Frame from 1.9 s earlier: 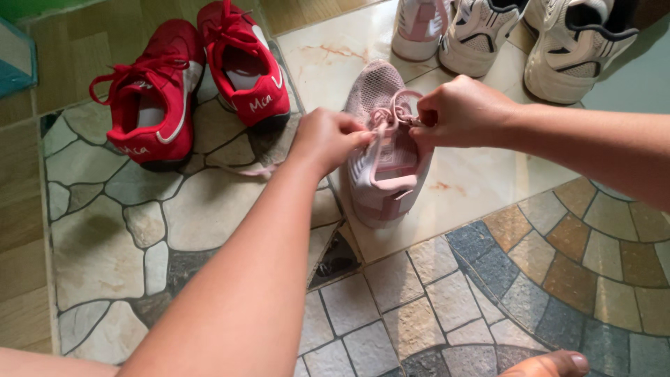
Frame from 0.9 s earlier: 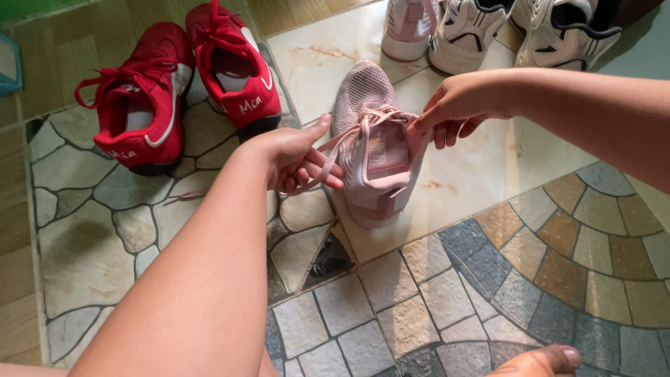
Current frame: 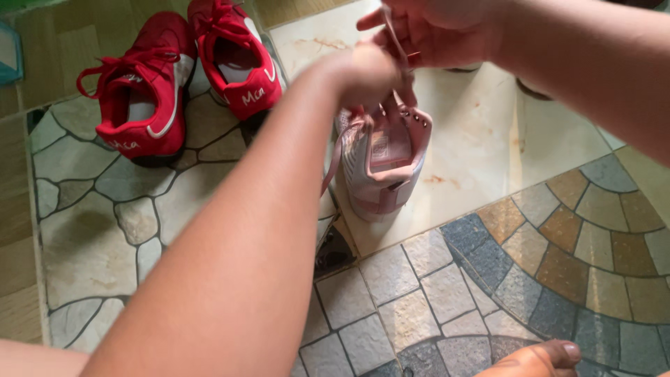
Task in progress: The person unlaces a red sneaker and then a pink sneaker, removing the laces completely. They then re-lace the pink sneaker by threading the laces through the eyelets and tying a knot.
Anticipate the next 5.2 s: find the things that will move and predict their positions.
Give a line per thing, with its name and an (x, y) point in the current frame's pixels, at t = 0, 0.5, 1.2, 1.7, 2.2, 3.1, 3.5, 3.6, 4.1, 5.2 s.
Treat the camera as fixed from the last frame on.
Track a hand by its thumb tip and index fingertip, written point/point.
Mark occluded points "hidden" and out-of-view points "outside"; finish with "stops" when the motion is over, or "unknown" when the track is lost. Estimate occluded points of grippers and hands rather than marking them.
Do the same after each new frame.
pink mesh sneaker: (379, 152) (379, 152) (393, 130) (393, 132) (381, 125) stops
pink shoelace: (366, 113) (376, 101) (413, 97) (413, 97) (395, 99) (393, 95) (386, 96) (379, 96) (384, 103) (375, 93)
left hand: (397, 90)/(407, 102) outside (415, 106)/(403, 99) (419, 98)/(408, 92) (360, 122)/(323, 92) (365, 110)/(341, 92) (342, 108)/(335, 112) (330, 99)/(324, 107) (364, 103)/(340, 116) (331, 87)/(319, 106)
right hand: (384, 3)/(368, 30) (367, 68)/(370, 78) (434, 104)/(430, 105) (425, 101)/(421, 105) (534, 121)/(537, 131) (432, 113)/(435, 126) (431, 104)/(435, 117) (435, 104)/(441, 115) (444, 75)/(435, 82) (459, 53)/(490, 71)

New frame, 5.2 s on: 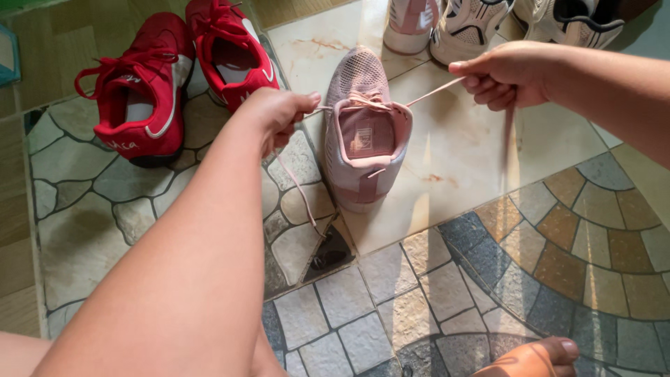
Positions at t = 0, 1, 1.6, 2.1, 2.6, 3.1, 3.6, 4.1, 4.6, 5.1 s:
pink mesh sneaker: (364, 130) (356, 115) (369, 120) (369, 129) (369, 130) (369, 128) (367, 125) (371, 127) (372, 115) (370, 119)
pink shoelace: (366, 103) (366, 87) (365, 98) (366, 106) (360, 112) (355, 111) (367, 93) (372, 101) (367, 90) (360, 96)
left hand: (324, 98)/(313, 116) (350, 107)/(345, 109) (354, 108)/(359, 107) (352, 115)/(357, 114) (357, 114)/(359, 112) (312, 129)/(312, 122) (336, 119)/(333, 112) (345, 103)/(344, 133) (325, 55)/(331, 59) outside
right hand: (448, 64)/(477, 81) outside (376, 112)/(376, 114) (374, 119)/(381, 130) (370, 117)/(378, 125) (369, 86)/(368, 78) (404, 105)/(425, 100) (409, 119)/(424, 116) (411, 105)/(418, 101) (416, 99)/(415, 99)

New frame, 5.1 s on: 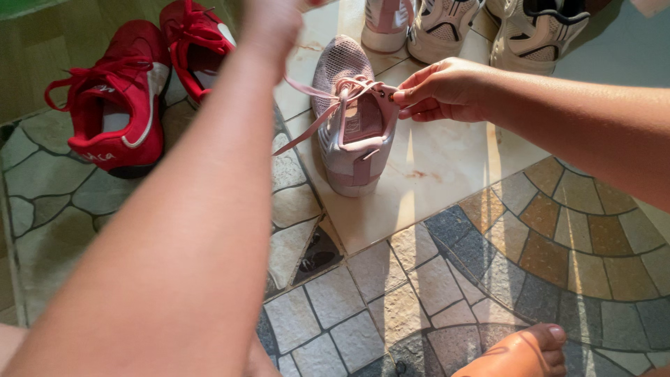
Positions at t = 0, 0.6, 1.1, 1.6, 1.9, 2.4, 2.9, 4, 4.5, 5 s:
pink shoelace: (341, 94) (354, 89) (369, 86) (377, 88) (378, 88) (377, 84) (350, 91) (357, 95) (369, 97) (362, 92)
left hand: outside (348, 65)/(345, 64) (351, 80)/(344, 76) (372, 90)/(366, 92) (373, 92)/(367, 94) (366, 86)/(360, 76) (270, 121)/(276, 134) (326, 103)/(322, 112) (359, 100)/(351, 98) (354, 85)/(345, 85)
right hand: (397, 95)/(396, 95) (397, 95)/(396, 95) (394, 95)/(395, 96) (395, 92)/(393, 93) (393, 91)/(393, 94) (391, 93)/(392, 94) (446, 121)/(448, 126) (399, 125)/(402, 132) (393, 87)/(382, 86) (361, 87)/(361, 81)

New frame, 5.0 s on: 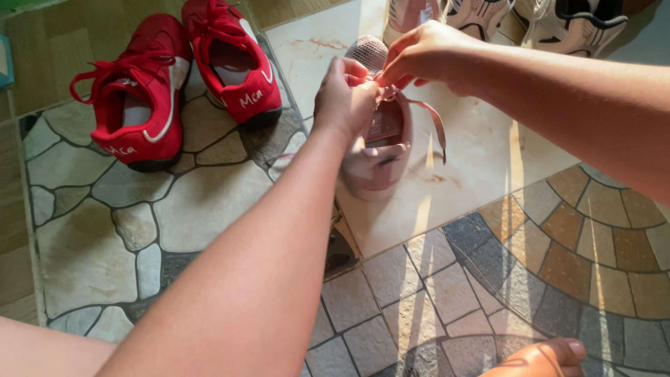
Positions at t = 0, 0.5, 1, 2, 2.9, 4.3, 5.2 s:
pink shoelace: (383, 90) (384, 84) (384, 78) (373, 92) (412, 73) (381, 79) (389, 79)
left hand: (375, 83)/(366, 82) (376, 73)/(377, 73) (357, 71)/(361, 60) (342, 76)/(343, 50) (413, 76)/(404, 73) (355, 88)/(328, 89) (368, 123)/(378, 87)
right hand: (383, 85)/(383, 79) (402, 103)/(407, 87) (414, 96)/(422, 89) (426, 92)/(431, 83) (425, 76)/(424, 78) (427, 102)/(425, 106) (414, 97)/(427, 101)

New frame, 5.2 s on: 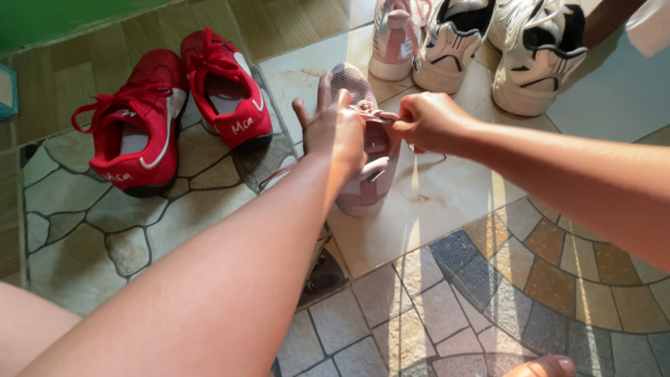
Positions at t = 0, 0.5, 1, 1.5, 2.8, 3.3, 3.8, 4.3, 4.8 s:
pink mesh sneaker: (361, 140) (366, 139) (369, 136) (373, 138) (374, 140) (373, 139) stops
pink shoelace: (372, 112) (373, 111) (370, 105) (370, 110) (370, 110) (381, 109) (387, 111) (391, 106) (376, 103)
left hand: (354, 153)/(362, 119) (358, 148)/(355, 114) (358, 120)/(342, 101) (350, 126)/(341, 131) (352, 104)/(355, 98) (364, 97)/(363, 92) (370, 100)/(376, 97) (381, 92)/(379, 102) (360, 115)/(349, 117)
right hand: (396, 127)/(408, 131) (389, 128)/(396, 128) (383, 114)/(397, 129) (404, 122)/(421, 122) (405, 118)/(413, 125) (406, 125)/(413, 128) (408, 103)/(405, 111) (400, 118)/(409, 112) (403, 118)/(412, 110)

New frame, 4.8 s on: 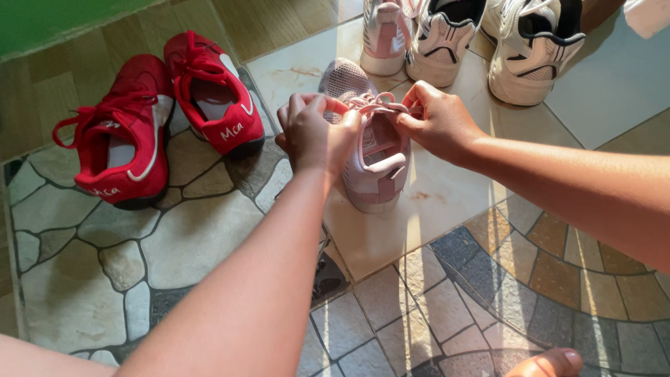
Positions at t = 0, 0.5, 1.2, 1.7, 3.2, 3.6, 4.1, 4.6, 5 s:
pink mesh sneaker: (370, 136) (368, 138) (365, 133) (369, 135) (368, 136) (370, 138) (363, 133) (360, 135) (353, 141)
pink shoelace: (371, 104) (365, 112) (363, 104) (381, 108) (368, 107) (373, 109) (367, 105) (367, 112) (355, 115)
left hand: (354, 117)/(343, 120) (337, 127)/(332, 130) (357, 123)/(334, 111) (371, 105)/(360, 105) (364, 125)/(356, 125) (366, 104)/(349, 112) (364, 116)/(335, 100) (346, 123)/(309, 126) (336, 130)/(323, 125)
right hand: (399, 118)/(409, 110) (404, 115)/(414, 115) (395, 118)/(401, 96) (399, 117)/(402, 118) (397, 116)/(395, 115) (395, 119)/(397, 117) (398, 117)/(397, 123) (425, 113)/(432, 122) (405, 135)/(407, 113)

